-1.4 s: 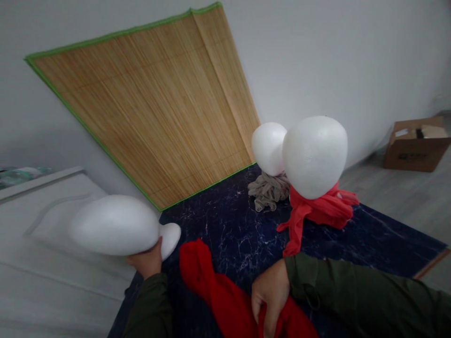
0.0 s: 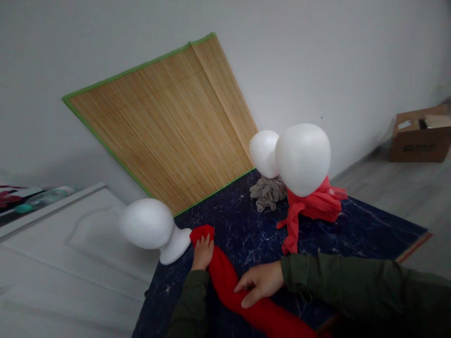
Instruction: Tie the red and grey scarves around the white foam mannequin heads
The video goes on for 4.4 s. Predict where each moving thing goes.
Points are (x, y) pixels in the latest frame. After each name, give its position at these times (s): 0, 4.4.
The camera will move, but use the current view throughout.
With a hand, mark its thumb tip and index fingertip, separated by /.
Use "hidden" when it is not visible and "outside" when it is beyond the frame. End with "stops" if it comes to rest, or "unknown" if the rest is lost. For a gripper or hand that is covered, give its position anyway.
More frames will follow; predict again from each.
white foam mannequin head: (303, 161) (137, 271)
dark red scarf: (236, 293) (213, 281)
coral red scarf: (312, 207) (249, 267)
right hand: (244, 315)/(235, 304) (247, 265)/(253, 261)

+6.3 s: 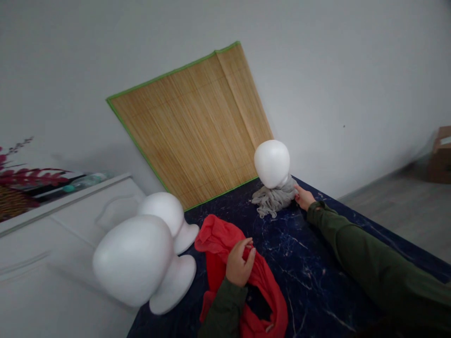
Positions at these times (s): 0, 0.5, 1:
white foam mannequin head: (272, 164) (272, 164) (249, 171)
grey scarf: (276, 198) (270, 198) (265, 198)

